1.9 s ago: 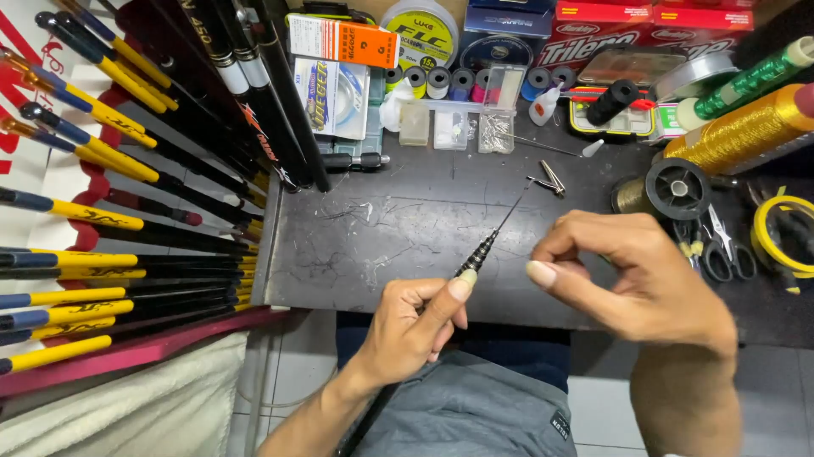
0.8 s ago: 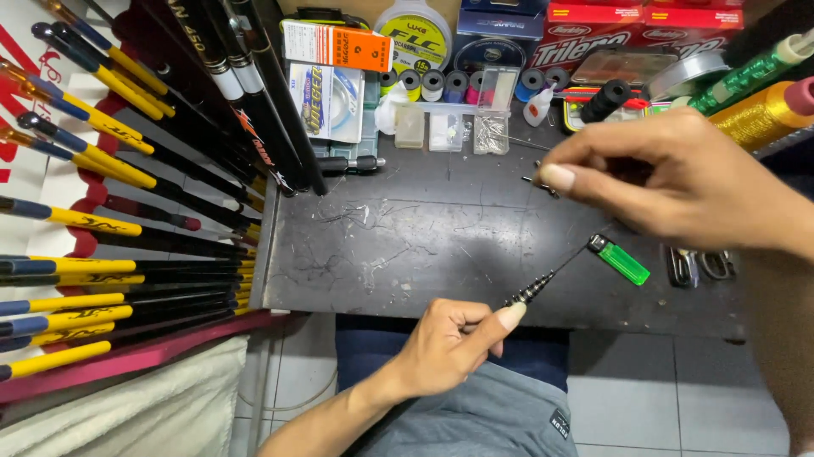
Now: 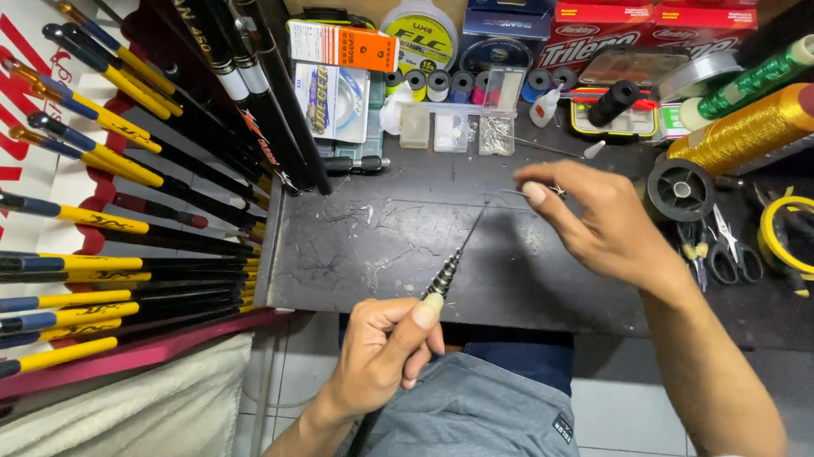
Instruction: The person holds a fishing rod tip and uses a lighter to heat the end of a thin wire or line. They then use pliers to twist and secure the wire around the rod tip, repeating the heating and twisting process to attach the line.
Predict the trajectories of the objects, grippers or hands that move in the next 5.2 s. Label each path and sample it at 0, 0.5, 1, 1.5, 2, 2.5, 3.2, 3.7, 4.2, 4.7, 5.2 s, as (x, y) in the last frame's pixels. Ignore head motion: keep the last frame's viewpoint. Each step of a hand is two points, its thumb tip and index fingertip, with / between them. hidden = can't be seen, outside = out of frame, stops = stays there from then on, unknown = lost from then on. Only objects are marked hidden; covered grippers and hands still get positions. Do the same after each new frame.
black telescopic fishing rod: (420, 315) (341, 301) (317, 300) (364, 295) (399, 291) (443, 289) (453, 297) (460, 280) (464, 289) (469, 287) (477, 286)
thin fishing line: (445, 248) (377, 278) (355, 271) (389, 272) (431, 274) (485, 276) (502, 277) (521, 272) (536, 269) stops
left hand: (431, 307)/(437, 358) (339, 282)/(369, 326) (310, 273)/(348, 319) (368, 274)/(392, 325) (407, 277)/(421, 331) (455, 265)/(465, 322) (464, 259)/(481, 327) (486, 295)/(453, 294) (469, 271)/(495, 301) (486, 285)/(491, 301) (499, 295)/(481, 299)
right hand: (531, 192)/(517, 181) (586, 236)/(597, 261) (594, 229)/(618, 254) (530, 206)/(528, 189) (468, 274)/(429, 245) (517, 287)/(506, 284) (529, 283)/(529, 274) (576, 280)/(568, 281) (582, 280)/(584, 275) (572, 284)/(577, 274) (569, 283)/(574, 275)

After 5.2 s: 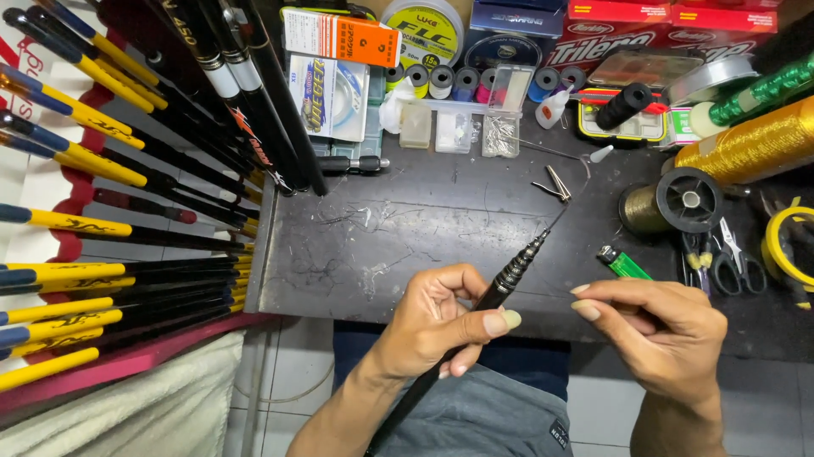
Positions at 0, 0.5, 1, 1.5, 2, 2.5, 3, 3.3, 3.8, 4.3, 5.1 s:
black telescopic fishing rod: (483, 307) (483, 314) (486, 309) (491, 307) (497, 305) (502, 310) (496, 316) (502, 310) (509, 315) (516, 316) (522, 311)
left hand: (507, 318)/(488, 320) (492, 294)/(522, 315) (502, 303)/(508, 319) (512, 314)/(496, 322) (520, 320)/(493, 318) (522, 328)/(524, 312) (509, 299)/(531, 320) (526, 328)/(498, 313) (535, 339)/(508, 315) (540, 336)/(535, 316) (539, 320)/(531, 292)
right hand: (577, 301)/(583, 293) (580, 300)/(585, 292) (584, 299)/(588, 291) (581, 301)/(585, 290) (578, 303)/(582, 292) (567, 304)/(574, 293) (580, 302)/(576, 294) (575, 304)/(577, 295) (571, 305)/(572, 296) (567, 306)/(568, 297) (554, 296)/(550, 281)

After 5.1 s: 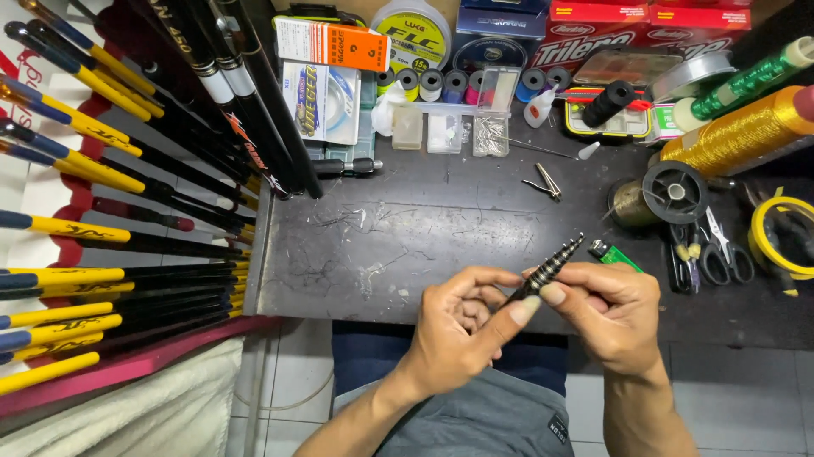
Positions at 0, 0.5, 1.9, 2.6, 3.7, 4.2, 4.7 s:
black telescopic fishing rod: (511, 302) (507, 305) (361, 319) (415, 301) (495, 277) (541, 188) (569, 88)
left hand: (527, 309)/(519, 283) (514, 304)/(516, 277) (386, 303)/(363, 283) (433, 294)/(422, 273) (503, 274)/(506, 254) (544, 199)/(551, 164) (569, 110)/(580, 53)
right hand: (543, 287)/(538, 273) (531, 288)/(525, 271) (520, 270)/(500, 232) (449, 241)/(450, 246) (589, 279)/(504, 201) (602, 164)/(559, 148) (638, 75)/(601, 70)

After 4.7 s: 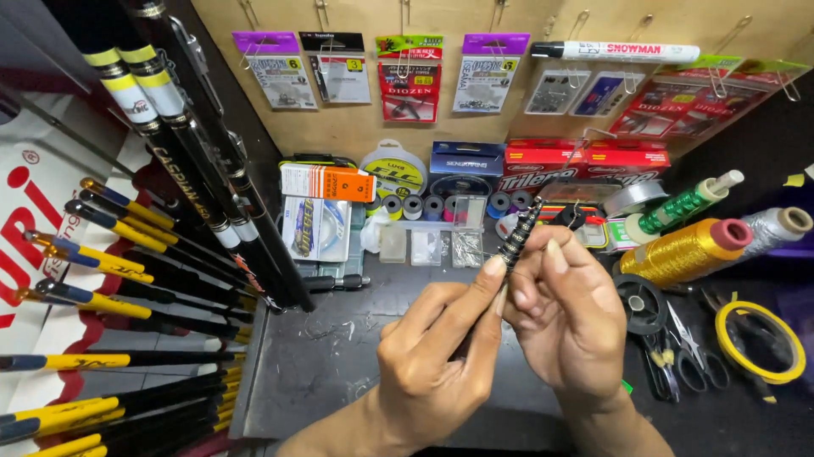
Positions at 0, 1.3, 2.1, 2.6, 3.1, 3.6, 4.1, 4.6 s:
black telescopic fishing rod: (493, 282) (508, 241) (509, 247) (505, 261) (512, 257) (507, 271) stops
left hand: (498, 293)/(495, 263) (509, 252)/(509, 224) (511, 256)/(510, 233) (518, 271)/(510, 231) (509, 273)/(515, 238) (531, 288)/(505, 278) (510, 262)/(536, 272) (518, 272)/(526, 264)
right hand: (555, 253)/(529, 245) (562, 230)/(543, 231) (581, 264)/(590, 213) (588, 256)/(597, 207) (589, 249)/(599, 203) (596, 255)/(608, 207) (590, 247)/(601, 206) (585, 247)/(599, 206)

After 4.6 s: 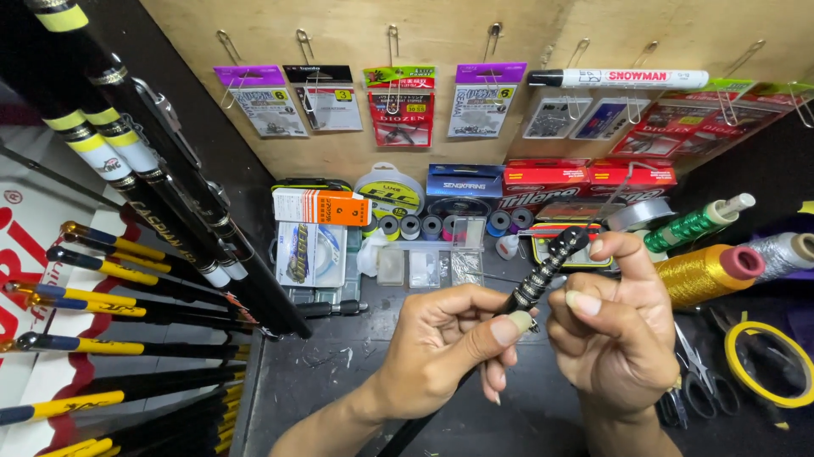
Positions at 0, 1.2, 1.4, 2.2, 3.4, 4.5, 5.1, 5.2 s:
black telescopic fishing rod: (501, 320) (470, 324) (468, 325) (467, 323) (463, 325) (473, 335) (468, 326) (461, 324)
metal nail clipper: (533, 326) (533, 326) (533, 326) (533, 326) (533, 326) hidden (586, 390) (546, 354)
thin fishing line: (555, 292) (523, 296) (520, 298) (516, 288) hidden hidden hidden hidden
left hand: (513, 329)/(522, 316) (521, 321)/(512, 315) (521, 327)/(516, 308) (513, 312)/(509, 305) (511, 315)/(503, 314) (516, 323)/(517, 321) (511, 314)/(504, 320) (504, 309)/(500, 312)
right hand: (584, 302)/(598, 258) (550, 303)/(552, 265) (546, 300)/(549, 266) (558, 289)/(532, 283) (566, 329)/(551, 308) (519, 337)/(513, 294) (587, 408)/(646, 290) (563, 379)/(601, 298)

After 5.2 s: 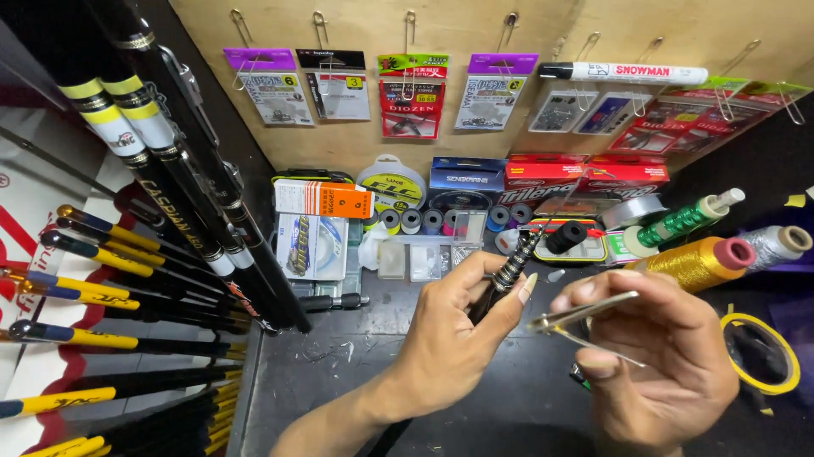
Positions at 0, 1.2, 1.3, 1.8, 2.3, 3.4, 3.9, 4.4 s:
black telescopic fishing rod: (483, 305) (481, 299) (480, 299) (479, 298) (481, 300) (471, 342) (502, 392) (512, 450)
metal nail clipper: (579, 328) (547, 302) (546, 302) (544, 302) (551, 304) (516, 375) (530, 405) (530, 405)
left hand: (529, 290)/(522, 293) (518, 285)/(517, 280) (517, 287)/(520, 273) (514, 286)/(517, 275) (518, 289)/(521, 280) (525, 331)/(513, 331) (565, 383)/(554, 375) (578, 453)/(563, 443)
right hand: (593, 353)/(624, 277) (533, 331)/(608, 315) (530, 335)/(604, 316) (537, 334)/(605, 316) (547, 329)/(613, 315) (526, 381)/(529, 365) unknown

